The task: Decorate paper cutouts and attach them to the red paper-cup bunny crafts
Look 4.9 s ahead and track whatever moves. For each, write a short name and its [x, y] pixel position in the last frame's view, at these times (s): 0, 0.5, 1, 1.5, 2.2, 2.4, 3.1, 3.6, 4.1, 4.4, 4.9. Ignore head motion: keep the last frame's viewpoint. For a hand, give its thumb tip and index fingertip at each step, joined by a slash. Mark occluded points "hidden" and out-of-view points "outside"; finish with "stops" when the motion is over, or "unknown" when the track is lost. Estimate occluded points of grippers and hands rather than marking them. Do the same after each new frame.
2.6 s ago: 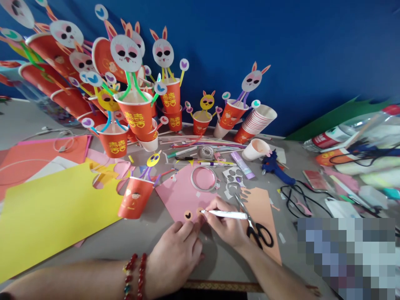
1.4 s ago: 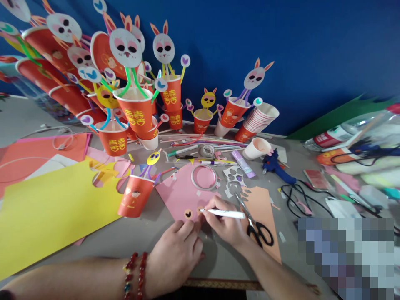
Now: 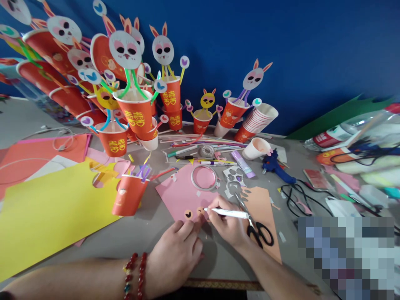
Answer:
right hand: [210, 206]/[214, 215] [208, 207]/[212, 215] [211, 207]/[213, 216] [210, 207]/[212, 215] [208, 209]/[211, 217] [209, 208]/[212, 217] [207, 210]/[207, 212] [207, 209]/[209, 216] [205, 210]/[206, 215] stops

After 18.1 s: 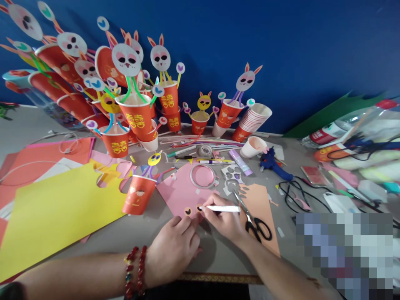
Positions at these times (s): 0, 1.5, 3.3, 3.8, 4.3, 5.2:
white marker pen: [221, 208] [228, 204] [255, 233] [264, 232] [234, 210] [189, 175]
left hand: [203, 250]/[195, 233] [203, 249]/[196, 232] [220, 222]/[209, 215] [224, 211]/[213, 207] [206, 184]/[200, 180] [235, 196]/[244, 195]
right hand: [204, 205]/[206, 211] [210, 201]/[211, 207] [240, 198]/[233, 214] [245, 196]/[238, 213] [250, 194]/[234, 205] [247, 203]/[236, 208]

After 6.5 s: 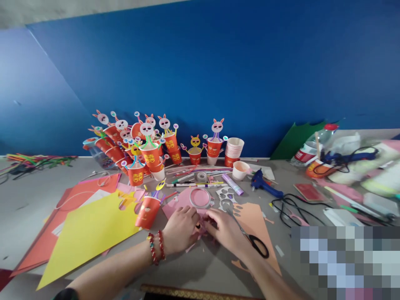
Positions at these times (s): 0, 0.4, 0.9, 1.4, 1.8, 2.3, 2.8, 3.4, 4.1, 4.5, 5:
red paper cup with yellow bunny face and purple stems: [148, 212] [148, 212] [157, 218] [164, 213] stops
left hand: [201, 233]/[200, 224] [149, 202]/[144, 190] [159, 221]/[151, 199] [168, 213]/[159, 193] [193, 238]/[195, 229] [199, 231]/[199, 225] [199, 227]/[198, 223] [200, 226]/[201, 218] [198, 223]/[201, 218] stops
right hand: [206, 222]/[204, 223] [208, 215]/[206, 219] [208, 214]/[207, 218] [203, 229]/[198, 224] [205, 230]/[200, 224] [206, 231]/[200, 223] [209, 228]/[200, 217] [202, 219]/[199, 213] [201, 216]/[206, 224] [203, 220]/[208, 223] [210, 213]/[211, 217]

